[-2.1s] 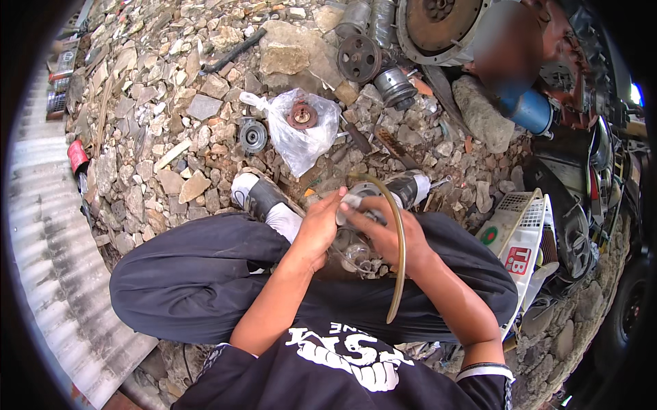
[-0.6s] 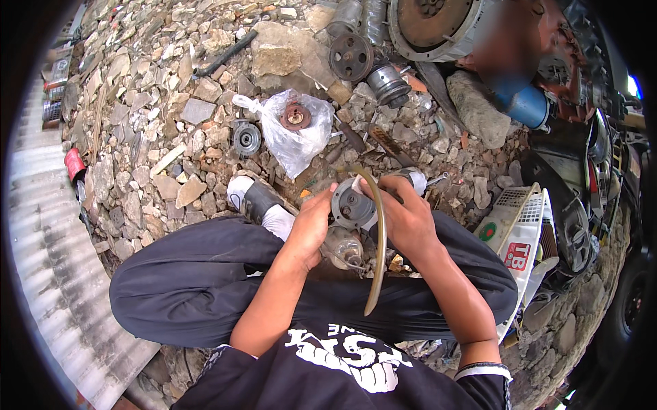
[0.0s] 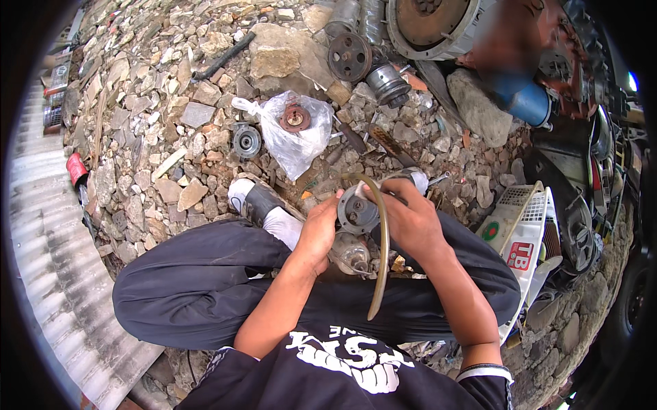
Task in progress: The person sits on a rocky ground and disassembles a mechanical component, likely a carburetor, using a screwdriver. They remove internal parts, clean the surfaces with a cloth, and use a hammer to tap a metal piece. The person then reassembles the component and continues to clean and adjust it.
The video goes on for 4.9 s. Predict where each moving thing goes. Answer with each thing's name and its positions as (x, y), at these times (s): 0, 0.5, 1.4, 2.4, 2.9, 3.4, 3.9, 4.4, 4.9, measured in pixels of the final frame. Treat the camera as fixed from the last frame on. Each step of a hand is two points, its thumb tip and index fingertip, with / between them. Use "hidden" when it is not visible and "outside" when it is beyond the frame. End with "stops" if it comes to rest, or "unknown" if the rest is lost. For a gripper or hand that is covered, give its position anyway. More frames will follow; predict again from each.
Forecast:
metal fuel pump with glass bowl and yellow hose: (355, 225) (340, 217) (328, 206) (329, 207) (330, 205) (329, 205) (328, 209) (332, 212) (328, 204)
small folded piece of sandpaper: (363, 189) (364, 181) (362, 191) (352, 200) (339, 213) (339, 210) (363, 187) (358, 185) (360, 213)
left hand: (339, 189)/(358, 193) (320, 180)/(344, 186) (303, 164)/(335, 178) (309, 165)/(339, 175) (306, 167)/(331, 177) (303, 166)/(335, 174) (307, 169)/(336, 183) (310, 169)/(334, 182) (303, 166)/(335, 181)
right hand: (385, 208)/(364, 191) (383, 206)/(363, 185) (382, 218)/(358, 200) (377, 216)/(356, 197) (365, 230)/(343, 212) (364, 227)/(342, 211) (380, 208)/(362, 189) (378, 213)/(354, 193) (383, 224)/(361, 207)

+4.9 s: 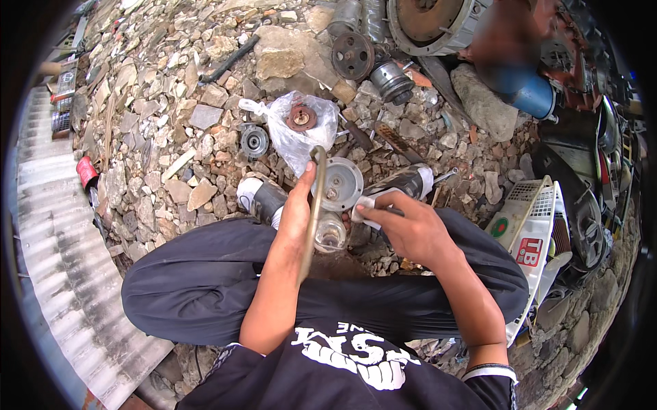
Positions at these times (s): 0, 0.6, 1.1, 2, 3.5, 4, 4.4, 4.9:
metal fuel pump with glass bowl and yellow hose: (334, 201) (358, 203) (359, 212) (349, 201) (352, 217) stops
small folded piece of sandpaper: (364, 209) (376, 200) (398, 190) (386, 191) (366, 217) (368, 212) (369, 199) (375, 200)
left hand: (308, 164)/(340, 178) (325, 179)/(358, 179) (329, 173)/(365, 199) (329, 192)/(322, 180) (355, 212)/(336, 198) stops
right hand: (388, 220)/(366, 203) (385, 216)/(377, 199) (385, 202)/(385, 187) (387, 205)/(389, 186) (372, 240)/(358, 225) (373, 239)/(357, 225) (377, 227)/(366, 210) (375, 228)/(362, 215)

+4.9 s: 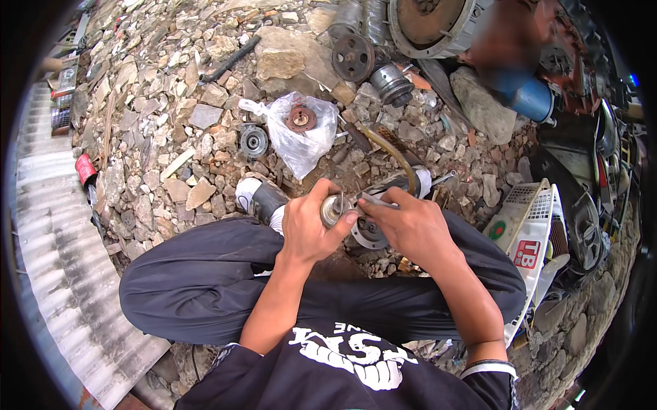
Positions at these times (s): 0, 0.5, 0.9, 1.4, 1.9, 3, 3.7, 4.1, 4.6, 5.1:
small folded piece of sandpaper: (375, 201) (375, 203) (370, 214) (369, 213) (366, 208) (365, 214) (366, 219) (365, 224) (366, 212) (371, 198)
right hand: (374, 229)/(361, 216) (374, 229)/(361, 213) (372, 233)/(364, 217) (381, 235)/(363, 223) (381, 234)/(361, 221) (381, 241)/(358, 228) (386, 238)/(360, 229) (389, 240)/(365, 227) (382, 232)/(366, 215) (385, 224)/(371, 202)

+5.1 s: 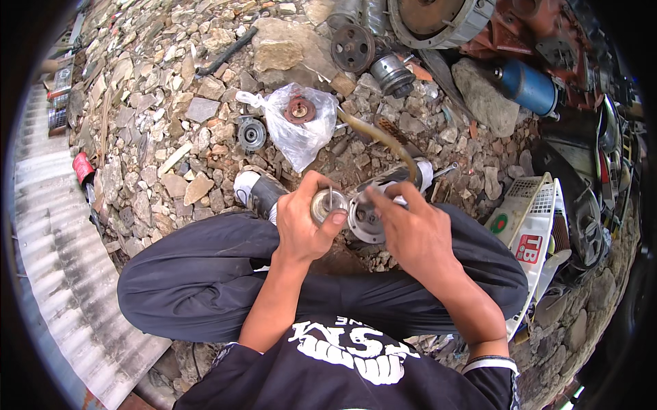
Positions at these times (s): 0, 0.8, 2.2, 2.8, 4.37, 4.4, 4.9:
metal fuel pump with glass bowl and yellow hose: (352, 213) (355, 207) (349, 204) (355, 204) (349, 201) stops
small folded piece of sandpaper: (373, 191) (383, 182) (371, 196) (373, 180) (358, 185) (364, 179) (361, 178)
left hand: (354, 212)/(332, 191) (358, 215)/(332, 190) (343, 205)/(326, 189) (362, 209)/(331, 187) (352, 205)/(328, 183) stops
right hand: (387, 218)/(372, 195) (381, 209)/(372, 189) (380, 217)/(363, 196) (377, 204)/(372, 186) (377, 206)/(367, 187) (378, 205)/(367, 186) (381, 199)/(371, 181)

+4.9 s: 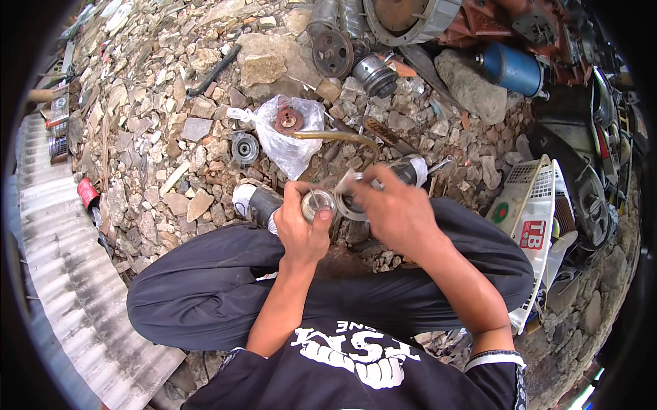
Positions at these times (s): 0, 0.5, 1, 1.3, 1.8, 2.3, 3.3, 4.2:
metal fuel pump with glass bowl and yellow hose: (337, 202) (334, 200) (334, 195) (335, 196) (345, 201) (339, 199) (333, 190) (332, 176)
small folded piece of sandpaper: (348, 180) (350, 184) (367, 165) (351, 170) (357, 170) (355, 168) (382, 153) (361, 163)
left hand: (334, 208)/(315, 190) (333, 206)/(311, 188) (324, 204)/(305, 187) (334, 207)/(312, 187) (344, 208)/(319, 189) (330, 204)/(312, 189) (316, 202)/(302, 183) (348, 208)/(314, 180)
right hand: (370, 199)/(358, 182) (366, 197)/(358, 180) (375, 185)/(367, 168) (364, 192)/(354, 174) (365, 197)/(356, 181) (363, 195)/(355, 179) (391, 177)/(379, 158) (373, 187)/(362, 164)

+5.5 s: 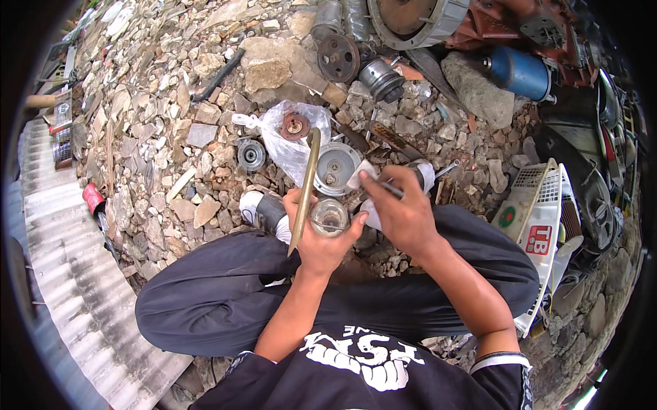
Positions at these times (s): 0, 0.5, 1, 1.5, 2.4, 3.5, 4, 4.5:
metal fuel pump with glass bowl and yellow hose: (333, 186) (321, 183) (202, 189) (245, 190) (226, 197) (245, 190) (258, 187) (264, 187)
small folded piece of sandpaper: (364, 175) (410, 146) (334, 155) (338, 154) (353, 140) (353, 140) (353, 140) hidden
left hand: (361, 216)/(311, 195) (340, 204)/(302, 194) (211, 207)/(182, 201) (250, 207)/(230, 198) (238, 209)/(216, 208) (257, 202)/(235, 201) (268, 200)/(246, 198) (276, 201)/(249, 197)
right hand: (377, 205)/(359, 183) (415, 160)/(408, 143) (336, 162)/(334, 150) (328, 156)/(329, 140) (300, 138)/(302, 111) (316, 135)/(322, 129) (298, 139)/(307, 121) (326, 131)/(333, 117)

